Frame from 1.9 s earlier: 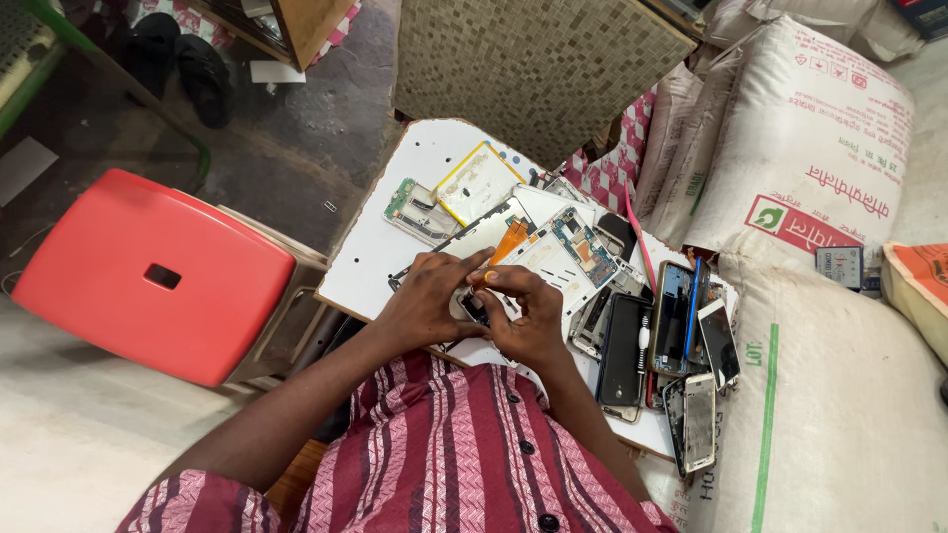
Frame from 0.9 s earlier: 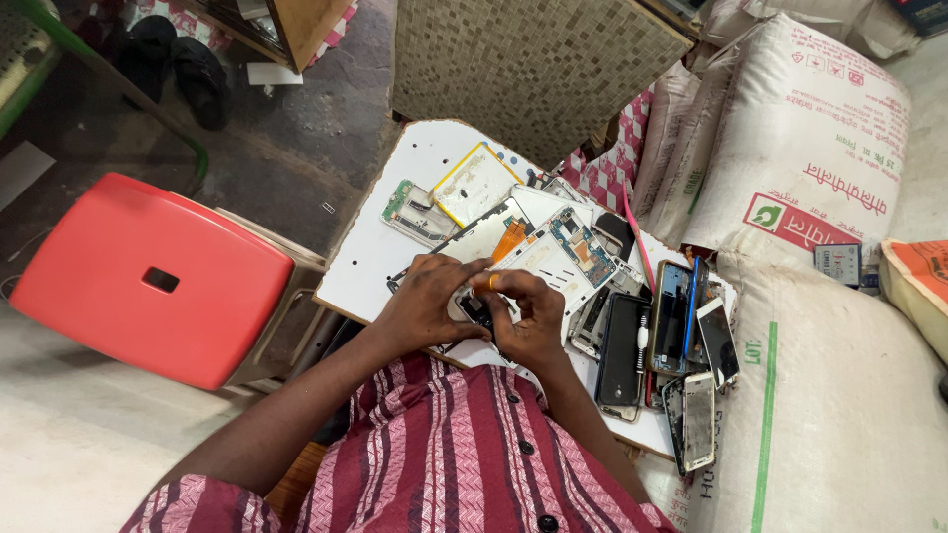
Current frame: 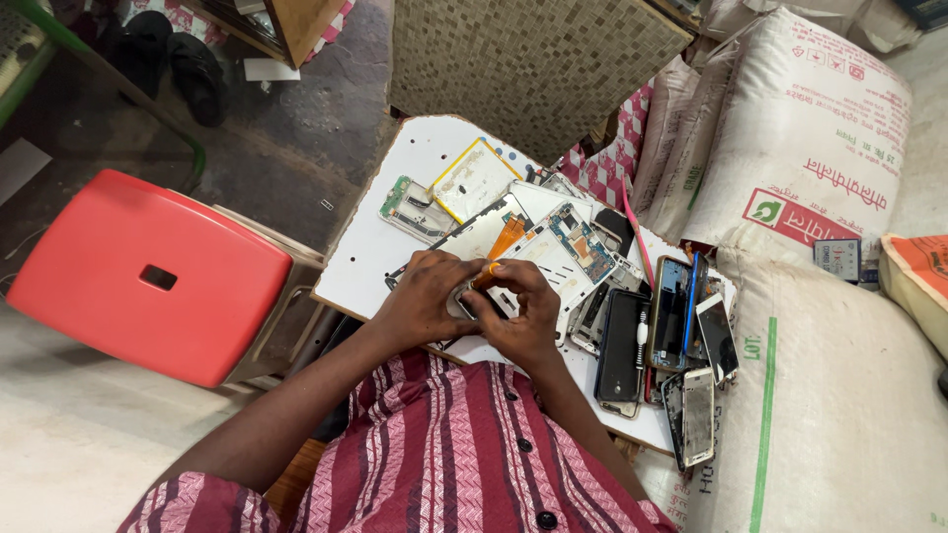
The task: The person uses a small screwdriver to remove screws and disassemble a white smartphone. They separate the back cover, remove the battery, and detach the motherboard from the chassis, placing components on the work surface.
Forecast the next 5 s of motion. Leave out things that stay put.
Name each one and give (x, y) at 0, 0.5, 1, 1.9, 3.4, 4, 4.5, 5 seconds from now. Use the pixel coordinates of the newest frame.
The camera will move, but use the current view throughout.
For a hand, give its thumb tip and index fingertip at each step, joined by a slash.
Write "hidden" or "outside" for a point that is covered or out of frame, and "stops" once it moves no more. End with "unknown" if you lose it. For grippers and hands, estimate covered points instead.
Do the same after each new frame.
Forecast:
small orange screwdriver: (489, 272) (504, 264) (506, 263) (507, 263) (509, 264) (510, 264) stops
left hand: (484, 327)/(484, 258) (487, 336)/(485, 257) (486, 337)/(485, 258) (485, 339)/(483, 256) (486, 338)/(484, 258) (486, 338)/(484, 259) (474, 315)/(478, 272) (464, 300)/(454, 296)
right hand: (472, 298)/(499, 273) (492, 280)/(532, 249) (497, 277)/(536, 247) (496, 276)/(535, 247) (498, 275)/(538, 248) (498, 273)/(540, 247) (501, 275)/(544, 248) (507, 275)/(551, 248)

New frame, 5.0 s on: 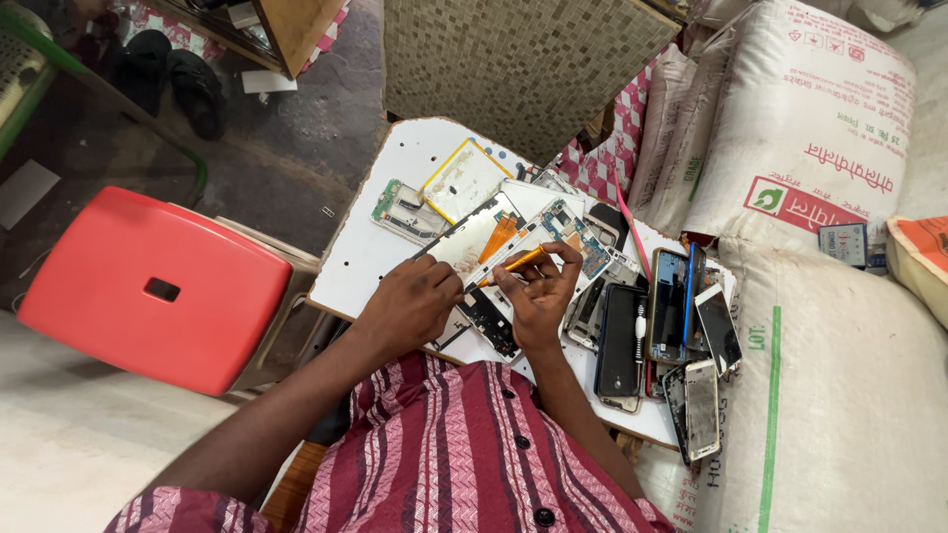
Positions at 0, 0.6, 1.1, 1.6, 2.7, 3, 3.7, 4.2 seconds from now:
small orange screwdriver: (510, 266) (516, 266) (515, 267) (522, 263) (521, 284) (531, 283) (512, 303) (513, 304)
left hand: (458, 300)/(449, 296) (415, 221)/(412, 217) (404, 216)/(406, 211) (469, 307)/(465, 278) (490, 335)/(474, 280) (490, 334)/(472, 279) (489, 340)/(468, 285) (491, 341)/(469, 293)
right hand: (501, 274)/(544, 246) (502, 277)/(543, 247) (501, 277)/(543, 247) (510, 272)/(553, 246) (506, 300)/(545, 274) (514, 298)/(558, 266) (499, 312)/(532, 299) (496, 309)/(527, 299)

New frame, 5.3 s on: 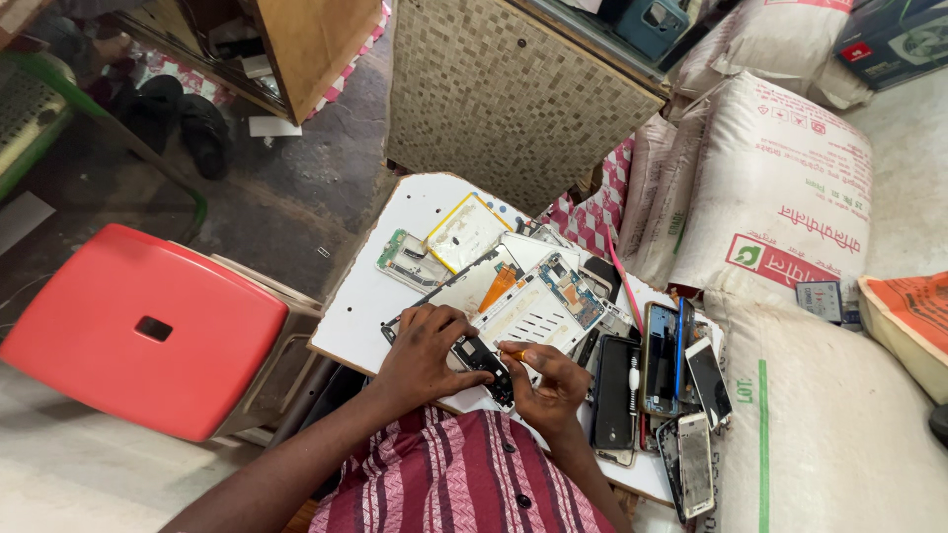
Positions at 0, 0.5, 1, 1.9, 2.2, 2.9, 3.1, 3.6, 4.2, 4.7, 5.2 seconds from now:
small orange screwdriver: (518, 355) (523, 355) (515, 348) (520, 352) (514, 353) (514, 351) (514, 350) (514, 349) (534, 342) (510, 356) hidden
left hand: (491, 386)/(470, 334) (491, 385)/(468, 337) (492, 384)/(471, 333) (493, 386)/(472, 336) (511, 378)/(533, 341) (511, 357)/(525, 345) (507, 357)/(524, 343) (500, 361)/(511, 334) (468, 374)/(480, 332) (466, 381)/(476, 342) (469, 383)/(473, 345)
right hand: (508, 362)/(524, 352) (515, 360)/(541, 349) (501, 356)/(529, 341) (508, 355)/(533, 343) (506, 366)/(526, 348) (514, 355)/(528, 348) (512, 354)/(526, 347) (506, 357)/(519, 345) (522, 351)/(536, 335) (508, 368)/(524, 363) (507, 377)/(509, 367)

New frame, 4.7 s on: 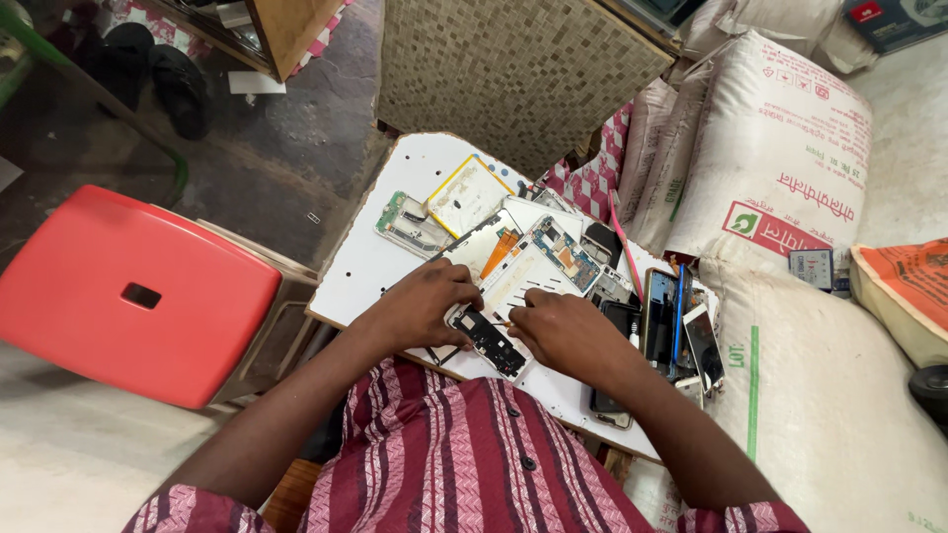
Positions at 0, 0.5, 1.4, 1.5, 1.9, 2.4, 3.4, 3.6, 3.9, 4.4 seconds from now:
right hand: (509, 335)/(525, 330) (507, 344)/(509, 334) (504, 335)/(496, 322) (505, 333)/(492, 318) (506, 337)/(512, 334) (496, 338)/(511, 319) (501, 344)/(483, 307) stops

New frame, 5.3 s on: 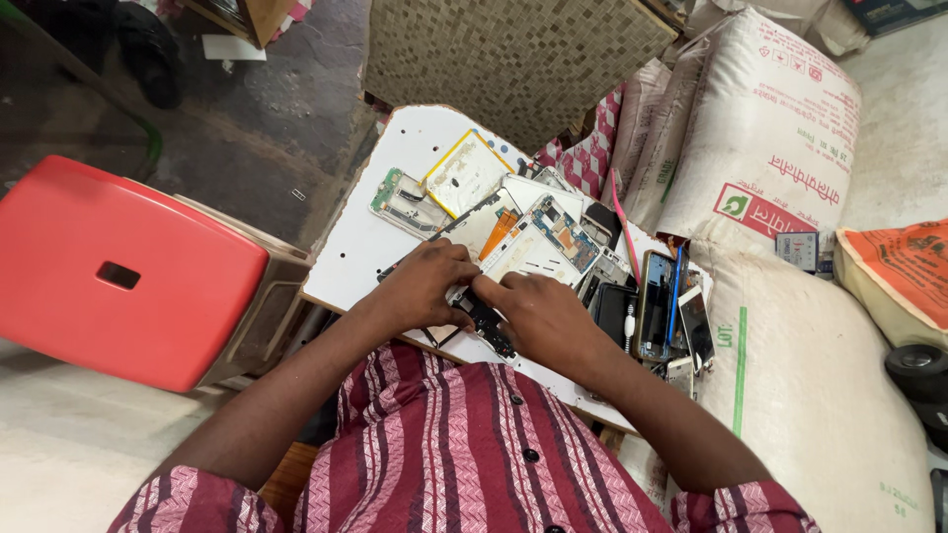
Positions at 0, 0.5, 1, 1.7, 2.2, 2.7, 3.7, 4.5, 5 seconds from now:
small orange screwdriver: hidden hidden hidden hidden (549, 303) (547, 297) (554, 333) (587, 360) (573, 356)
left hand: (468, 332)/(471, 284) (468, 332)/(469, 292) (468, 333)/(470, 293) (470, 333)/(471, 288) (488, 315)/(485, 293) (495, 301)/(487, 293) (404, 203)/(415, 192) (519, 351)/(537, 308) (517, 354)/(529, 318)
right hand: (501, 324)/(487, 290) (497, 321)/(498, 287) (503, 311)/(498, 290) (492, 320)/(487, 305) (531, 302)/(546, 292) (532, 296)/(550, 289) (547, 339)/(552, 310) (586, 358)/(588, 350) (571, 355)/(575, 347)

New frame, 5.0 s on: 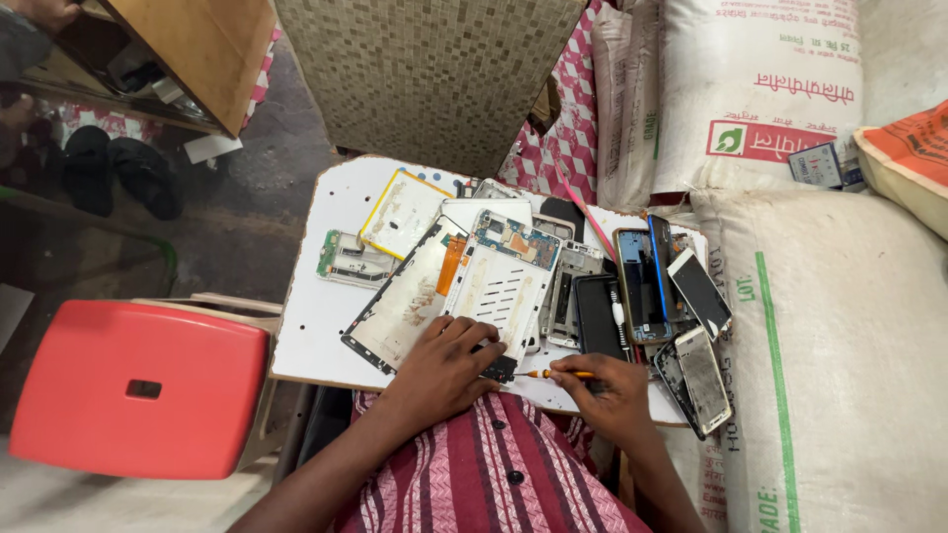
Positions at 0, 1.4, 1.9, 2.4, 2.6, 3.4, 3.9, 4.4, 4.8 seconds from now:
small orange screwdriver: (560, 375) (537, 385) (538, 389) (537, 384) (537, 383) (547, 377) (546, 376) (546, 364) hidden
left hand: (496, 389)/(500, 349) (503, 381)/(501, 345) (510, 387)/(506, 348) (512, 370)/(500, 348) (512, 374)/(500, 346) (522, 380)/(508, 345) (514, 384)/(504, 360) (520, 382)/(507, 364) (522, 381)/(510, 356)
right hand: (557, 374)/(560, 364) (543, 397)/(547, 384) (549, 397)/(547, 386) (541, 395)/(547, 382) (544, 393)/(547, 381) (562, 380)/(546, 386) (545, 364)/(537, 368) (517, 353)/(517, 356) (540, 353)/(539, 355)

